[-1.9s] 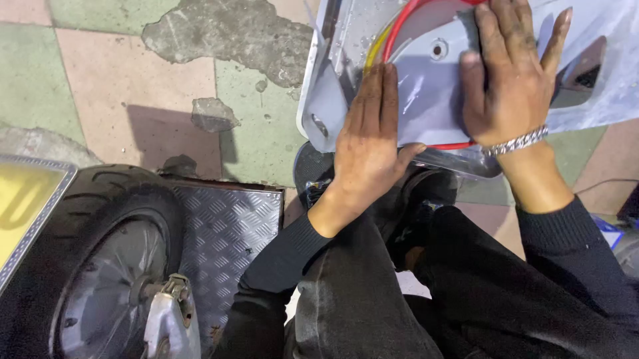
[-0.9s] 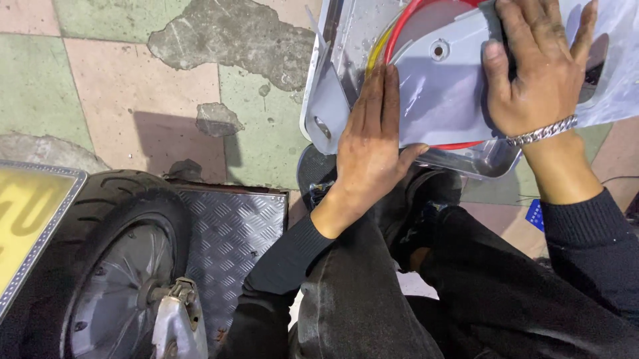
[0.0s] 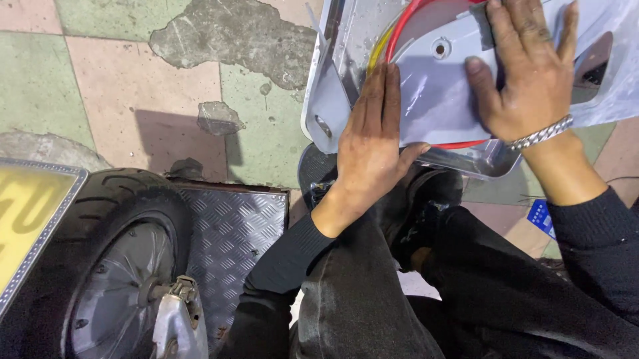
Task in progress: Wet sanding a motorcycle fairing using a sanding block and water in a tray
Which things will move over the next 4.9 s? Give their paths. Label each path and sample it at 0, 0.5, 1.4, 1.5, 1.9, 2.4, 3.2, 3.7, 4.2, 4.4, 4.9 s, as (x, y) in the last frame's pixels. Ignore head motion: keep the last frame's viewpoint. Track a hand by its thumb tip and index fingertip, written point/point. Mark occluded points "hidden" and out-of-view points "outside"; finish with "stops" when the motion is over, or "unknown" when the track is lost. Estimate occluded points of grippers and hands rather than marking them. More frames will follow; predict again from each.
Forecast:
dark sanding block: (511, 22) (451, 43) (489, 39) (457, 66) (438, 81) (476, 52) (517, 29) (436, 84) (467, 49) (432, 85) (483, 47)
right hand: (468, 59)/outside (411, 90)/(423, 28) (447, 98)/(467, 40) (408, 130)/(430, 75) (414, 150)/(411, 101) (446, 106)/(454, 62) (490, 78)/(500, 23) (419, 132)/(411, 88) (446, 100)/(446, 62) (402, 146)/(408, 94) (455, 103)/(457, 54)

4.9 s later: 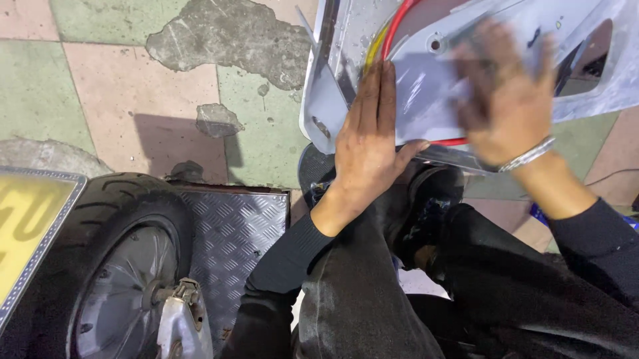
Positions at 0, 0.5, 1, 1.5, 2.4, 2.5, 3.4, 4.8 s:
dark sanding block: (481, 42) (502, 26) (431, 84) (446, 80) (495, 37) (445, 84) (455, 79) (438, 86)
right hand: (454, 100)/(455, 50) (450, 88)/(486, 24) (397, 154)/(405, 98) (426, 142)/(423, 88) (455, 91)/(485, 40) (417, 150)/(415, 98) (437, 127)/(449, 104) (401, 153)/(415, 95)

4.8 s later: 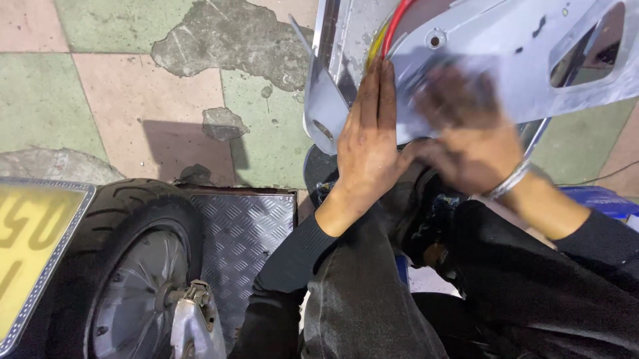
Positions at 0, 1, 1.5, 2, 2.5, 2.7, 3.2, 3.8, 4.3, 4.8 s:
grey motorcycle fairing panel: (519, 63) (520, 59) (524, 57) (551, 57) (590, 18) outside outside outside outside outside
dark sanding block: (439, 82) (497, 24) (534, 14) (532, 29) (590, 27) (522, 92) (432, 87) (422, 98) (485, 45) outside
left hand: (444, 144)/(388, 66) (434, 140)/(388, 66) (434, 138)/(390, 64) (427, 142)/(399, 50) (437, 115)/(419, 13) (435, 90)/outside (425, 76)/outside (425, 72)/outside (425, 77)/outside (432, 94)/(395, 10)
right hand: (404, 151)/(416, 92) (475, 79)/(484, 24) (507, 59)/(518, 2) (510, 66)/(527, 31) (593, 40)/(587, 24) (534, 107)/(511, 92) (432, 110)/(439, 98) (440, 101)/(431, 85) (515, 43)/(495, 41) outside

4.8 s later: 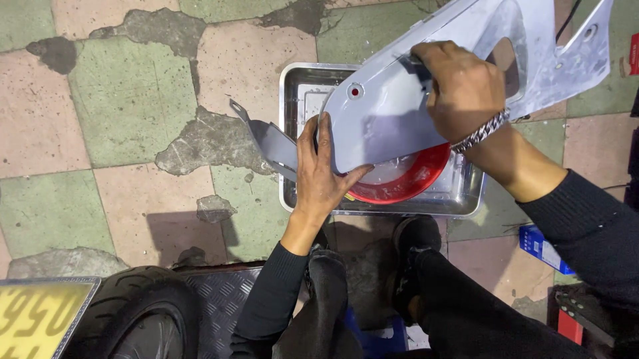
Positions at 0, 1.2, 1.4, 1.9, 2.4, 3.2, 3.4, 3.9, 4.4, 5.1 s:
grey motorcycle fairing panel: (431, 92) (435, 100) (431, 95) (429, 100) (428, 101) (428, 100) (427, 100) (414, 82) (413, 82) (440, 120)
dark sanding block: (417, 68) (387, 141) (418, 111) (418, 109) (363, 162) (392, 131) (385, 143) (379, 152) (362, 167) (414, 122)
left hand: (370, 166)/(323, 116) (368, 181)/(336, 118) (362, 182)/(336, 117) (357, 189)/(338, 135) (352, 192)/(325, 148) (343, 196)/(325, 147) (338, 200)/(324, 148) (351, 196)/(323, 149) (350, 196)/(324, 149) (354, 200)/(329, 149)
right hand: (444, 73)/(418, 52) (382, 188)/(367, 153) (398, 156)/(402, 110) (393, 152)/(399, 111) (354, 217)/(344, 175) (366, 181)/(369, 134) (357, 191)/(363, 145) (354, 205)/(361, 158) (347, 224)/(345, 180) (385, 171)/(391, 126)

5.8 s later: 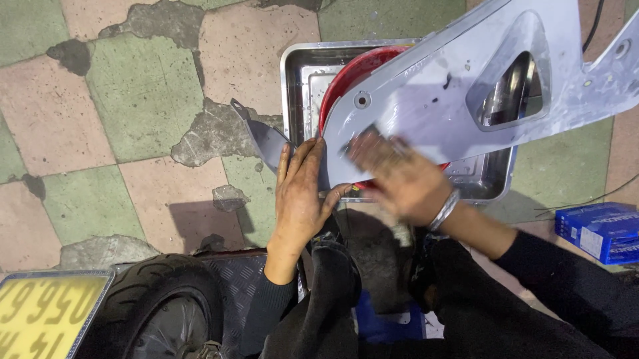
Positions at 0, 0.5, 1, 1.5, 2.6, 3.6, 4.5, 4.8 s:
grey motorcycle fairing panel: (441, 105) (440, 104) (440, 104) (438, 105) (437, 102) (436, 97) (432, 94) (432, 93)
dark sanding block: (364, 147) (400, 108) (400, 110) (363, 155) (392, 126) (401, 108) (370, 144) (397, 114)
right hand: (351, 196)/(346, 151) (379, 148)/(384, 102) (369, 170)/(372, 123) (352, 211)/(344, 163) (361, 177)/(372, 131) (377, 153)/(386, 102) (353, 194)/(350, 149) (369, 163)/(379, 112)

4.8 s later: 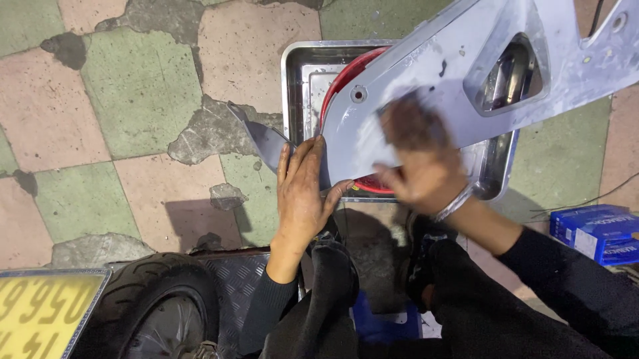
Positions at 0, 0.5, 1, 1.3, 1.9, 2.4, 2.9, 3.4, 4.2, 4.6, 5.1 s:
grey motorcycle fairing panel: (437, 93) (437, 91) (437, 88) (436, 88) (434, 82) stops
dark sanding block: (401, 114) (371, 144) (404, 108) (373, 143) (425, 92) (411, 110) (393, 122) (371, 141) (450, 117) (526, 92) (391, 123)
right hand: (373, 162)/(384, 112) (357, 190)/(352, 150) (381, 147)/(388, 102) (361, 181)/(362, 149) (394, 138)/(412, 86) (379, 160)/(398, 104) (364, 177)/(381, 125) (350, 200)/(351, 149) (406, 155)/(436, 105) (480, 116)/(529, 78) (359, 176)/(373, 120)

